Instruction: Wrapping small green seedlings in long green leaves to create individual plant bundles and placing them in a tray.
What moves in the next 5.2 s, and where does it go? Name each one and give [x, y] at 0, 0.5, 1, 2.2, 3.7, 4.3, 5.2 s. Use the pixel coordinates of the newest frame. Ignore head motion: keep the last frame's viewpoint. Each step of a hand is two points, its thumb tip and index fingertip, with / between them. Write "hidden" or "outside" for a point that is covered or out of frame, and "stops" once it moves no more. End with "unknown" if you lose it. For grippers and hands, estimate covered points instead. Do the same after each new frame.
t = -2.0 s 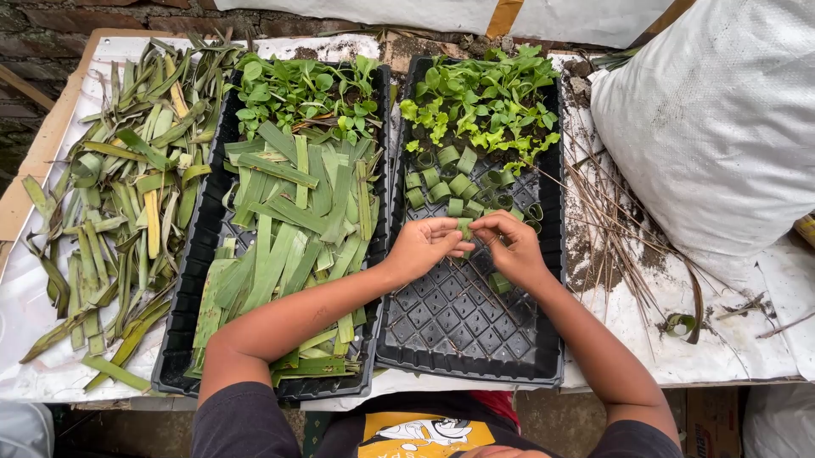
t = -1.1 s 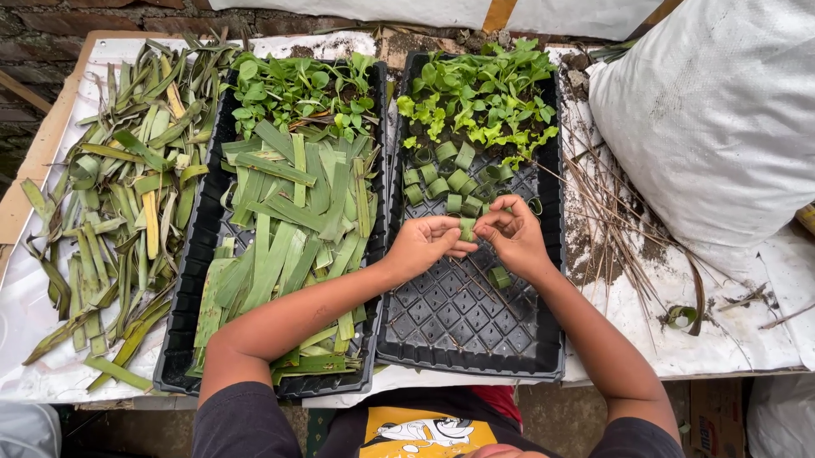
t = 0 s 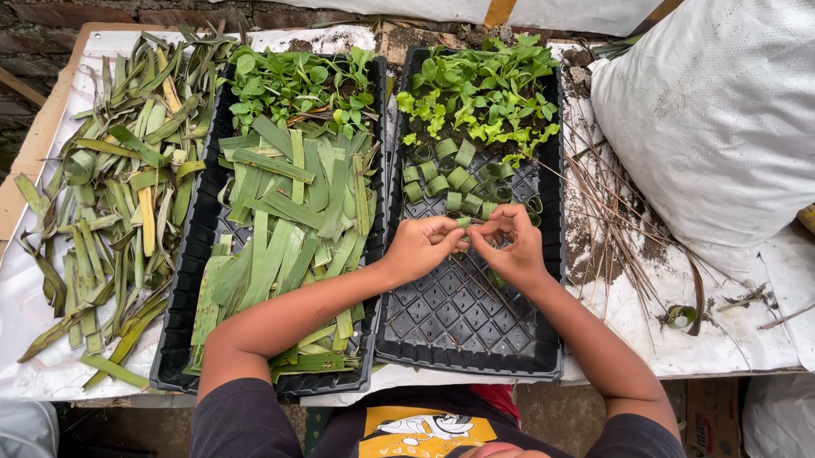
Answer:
rolled green leaf ring: [463, 224] [463, 220] [474, 211] [484, 180] stops
green leaf strip: hidden hidden hidden [300, 197] [492, 220] [458, 241] [72, 174]
left hand: [464, 232]/[467, 226] [450, 223]/[464, 214] [459, 220]/[465, 210] [315, 200]/[304, 197] [465, 247]/[480, 257] [452, 232]/[475, 216] [273, 243]/[257, 231]
right hand: [471, 230]/[492, 219] [495, 212]/[478, 209] [475, 223]/[478, 220] [495, 212]/[491, 193] [499, 217]/[484, 207] [456, 266]/[473, 280] [466, 243]/[463, 254]

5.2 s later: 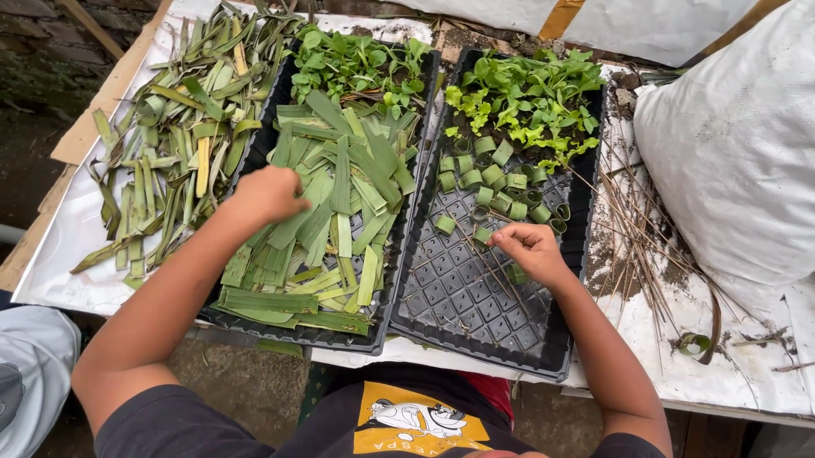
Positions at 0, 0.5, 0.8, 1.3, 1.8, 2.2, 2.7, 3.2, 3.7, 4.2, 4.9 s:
green leaf strip: hidden hidden hidden [473, 220] [503, 212] [498, 212] [498, 218] stops
left hand: [310, 208]/[297, 195] [307, 177]/[300, 171] [330, 148]/[324, 153] [480, 228]/[477, 246] [505, 216]/[526, 221] [502, 223]/[519, 214] [508, 222]/[525, 205] [503, 219]/[502, 228] [500, 227]/[493, 233] [496, 228]/[505, 226] [500, 231]/[493, 229]
right hand: [494, 235]/[489, 244] [494, 234]/[488, 243] [493, 235]/[488, 245] [516, 226]/[497, 214] [522, 216]/[520, 207] [493, 235]/[492, 249] [485, 252]/[488, 266] [514, 237]/[507, 252] [515, 222]/[517, 213] [505, 218]/[512, 224] [515, 209]/[513, 216]

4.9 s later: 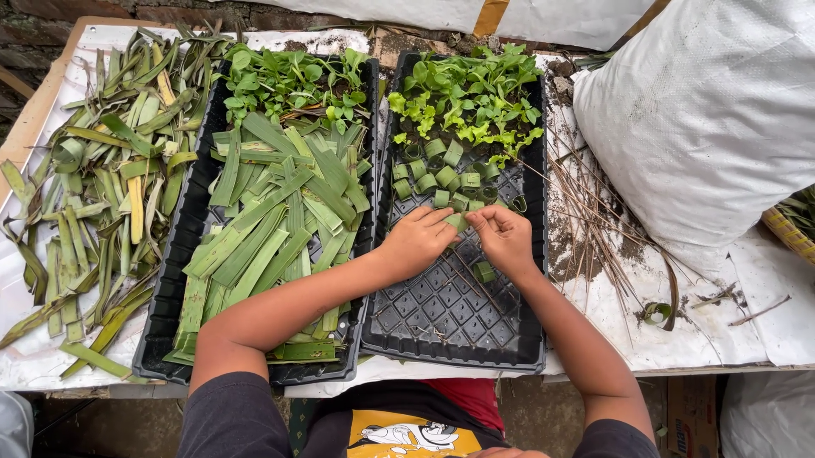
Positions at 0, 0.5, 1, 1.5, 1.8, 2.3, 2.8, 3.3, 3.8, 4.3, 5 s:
green leaf strip: [456, 223] [460, 230] [453, 238] [455, 232] [465, 222] [470, 219] [465, 222] [464, 223] [476, 216] [471, 217] [469, 222]
left hand: [458, 233]/[450, 232] [454, 237]/[454, 236] [435, 245]/[451, 242] [436, 244]/[452, 238] [441, 241]/[462, 227] [459, 221]/[460, 205] [453, 226]/[465, 210] [460, 222]/[463, 212] [467, 232]/[467, 225] [462, 226]/[464, 211] [461, 230]/[465, 226]
right hand: [469, 210]/[468, 217] [465, 216]/[465, 223] [453, 225]/[466, 233] [455, 216]/[462, 233] [467, 205]/[468, 222] [478, 207]/[473, 222] [468, 208]/[468, 224] [470, 210]/[467, 222] [486, 205]/[480, 215] [477, 213]/[478, 220] [469, 229]/[474, 235]

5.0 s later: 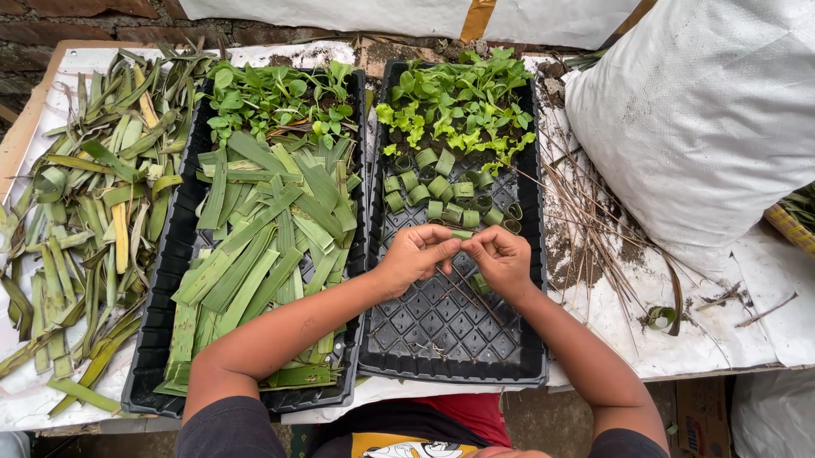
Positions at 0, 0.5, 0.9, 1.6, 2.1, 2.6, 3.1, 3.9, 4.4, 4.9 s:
green leaf strip: [462, 234] [454, 232] [454, 232] [451, 230] [449, 226] [448, 225] [443, 223] [444, 234] stops
left hand: [454, 243]/[459, 238] [450, 230]/[455, 230] [450, 234]/[452, 230] [446, 226]/[454, 224] [445, 224]/[451, 221] [443, 223]/[448, 219] [439, 230]/[438, 219] [443, 245]/[447, 241] [442, 235]/[444, 235] [439, 236]/[446, 229]
right hand: [462, 241]/[468, 247] [466, 234]/[467, 233] [469, 235]/[471, 231] [467, 230]/[464, 222] [492, 223]/[471, 212] [466, 232]/[467, 222] [454, 238]/[453, 238] [454, 249]/[454, 246] [457, 242]/[455, 236] [458, 233]/[456, 232]

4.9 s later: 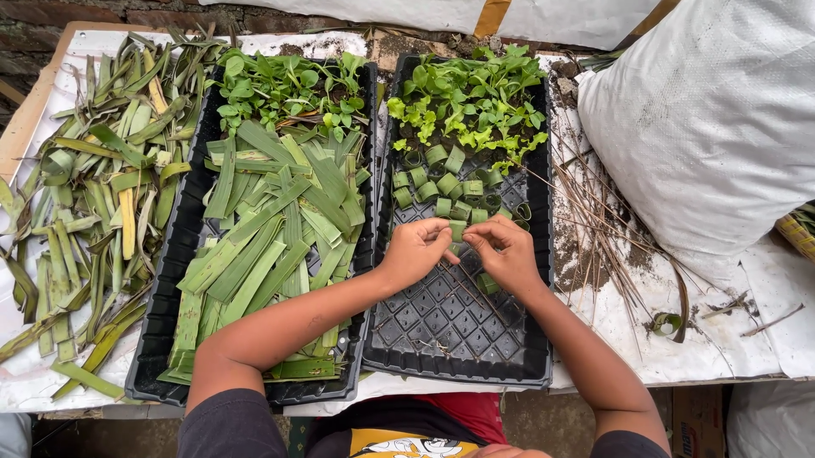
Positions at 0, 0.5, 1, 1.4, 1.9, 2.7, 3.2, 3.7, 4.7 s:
left hand: [448, 233]/[454, 227] [451, 232]/[460, 227] [456, 231]/[458, 227] [457, 228]/[462, 225] [446, 225]/[463, 215] [448, 226]/[462, 218] [455, 229]/[463, 219] [458, 232]/[461, 222] [302, 197]/[289, 199]
right hand: [467, 232]/[465, 230] [465, 231]/[464, 231] [471, 231]/[484, 217] [477, 229]/[492, 219] [489, 226]/[472, 222] [470, 231]/[466, 226] [468, 231]/[467, 229] [473, 229]/[472, 229] [475, 227]/[477, 227]

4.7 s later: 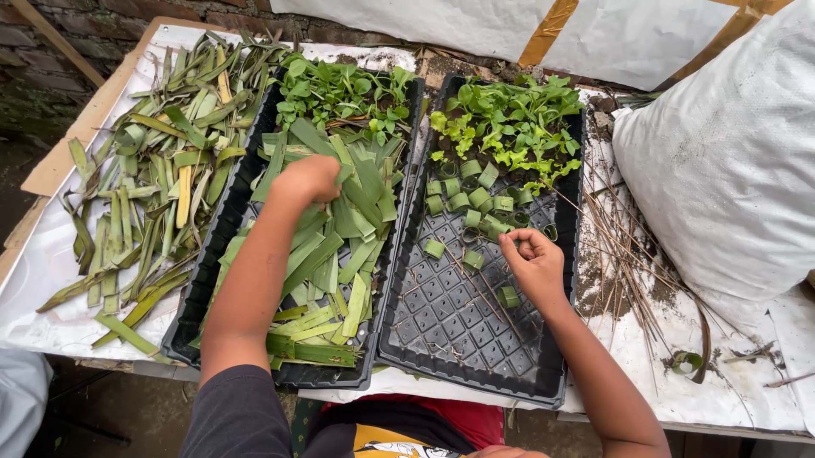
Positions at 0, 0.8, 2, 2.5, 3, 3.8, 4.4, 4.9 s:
green leaf strip: hidden hidden hidden [297, 175] [399, 226] [486, 235] [492, 255] [478, 231]
left hand: [339, 194]/[327, 194] [375, 254]/[386, 225] [317, 167]/[310, 158] [308, 152]/[305, 149] [409, 206]/[413, 200] [485, 263]/[499, 257] [489, 264]/[503, 255] [475, 229]/[484, 213]
right hand: [502, 239]/[504, 239] [516, 230]/[515, 229] [476, 278]/[480, 258] [506, 243]/[507, 225] [476, 257]/[477, 241] [506, 229]/[498, 220] [502, 236]/[495, 227] [479, 260]/[478, 277]

